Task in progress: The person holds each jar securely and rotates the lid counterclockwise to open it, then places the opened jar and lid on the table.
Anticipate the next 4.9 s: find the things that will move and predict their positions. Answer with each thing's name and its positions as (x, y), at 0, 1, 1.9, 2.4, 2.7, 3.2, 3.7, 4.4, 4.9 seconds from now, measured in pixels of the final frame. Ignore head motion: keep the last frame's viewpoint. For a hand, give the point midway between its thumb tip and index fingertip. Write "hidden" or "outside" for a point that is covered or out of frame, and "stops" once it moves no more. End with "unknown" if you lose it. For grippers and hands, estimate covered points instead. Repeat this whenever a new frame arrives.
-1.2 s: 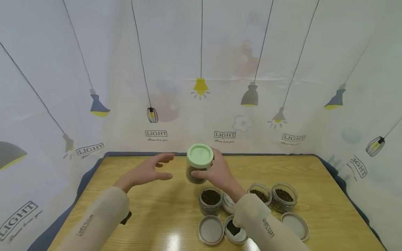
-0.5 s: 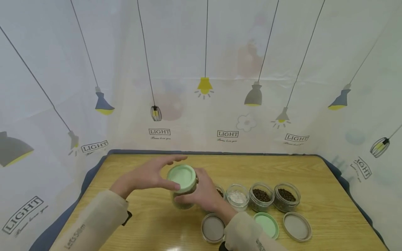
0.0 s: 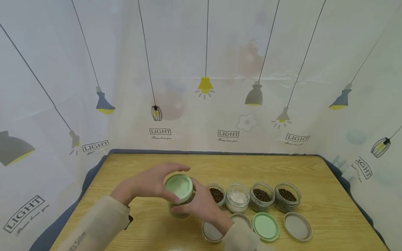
left hand: (187, 181) (187, 191) (190, 185) (185, 186) (188, 187) (191, 187) stops

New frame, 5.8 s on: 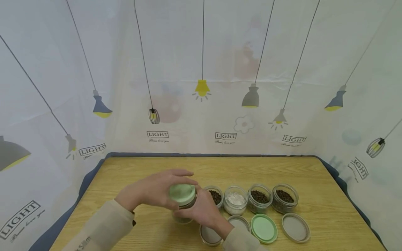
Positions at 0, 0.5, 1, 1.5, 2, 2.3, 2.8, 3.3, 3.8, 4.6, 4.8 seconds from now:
light green jar lid: (182, 194) (182, 195) (182, 195) (182, 196) (182, 195) (182, 196) (181, 196) (182, 196) (181, 188) (153, 180) (145, 184)
left hand: (189, 192) (186, 193) (189, 197) (184, 196) (189, 196) (190, 197) (186, 197) (188, 197) (188, 189) (164, 179) (156, 181)

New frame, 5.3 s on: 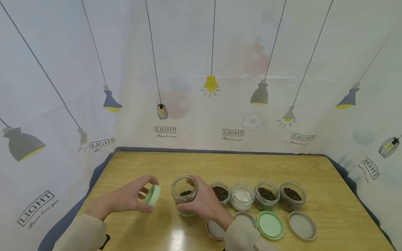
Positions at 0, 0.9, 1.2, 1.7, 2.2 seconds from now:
light green jar lid: (152, 196) (166, 222) (174, 227) (178, 229) (181, 227)
left hand: (160, 193) (169, 212) (175, 218) (179, 221) (181, 225)

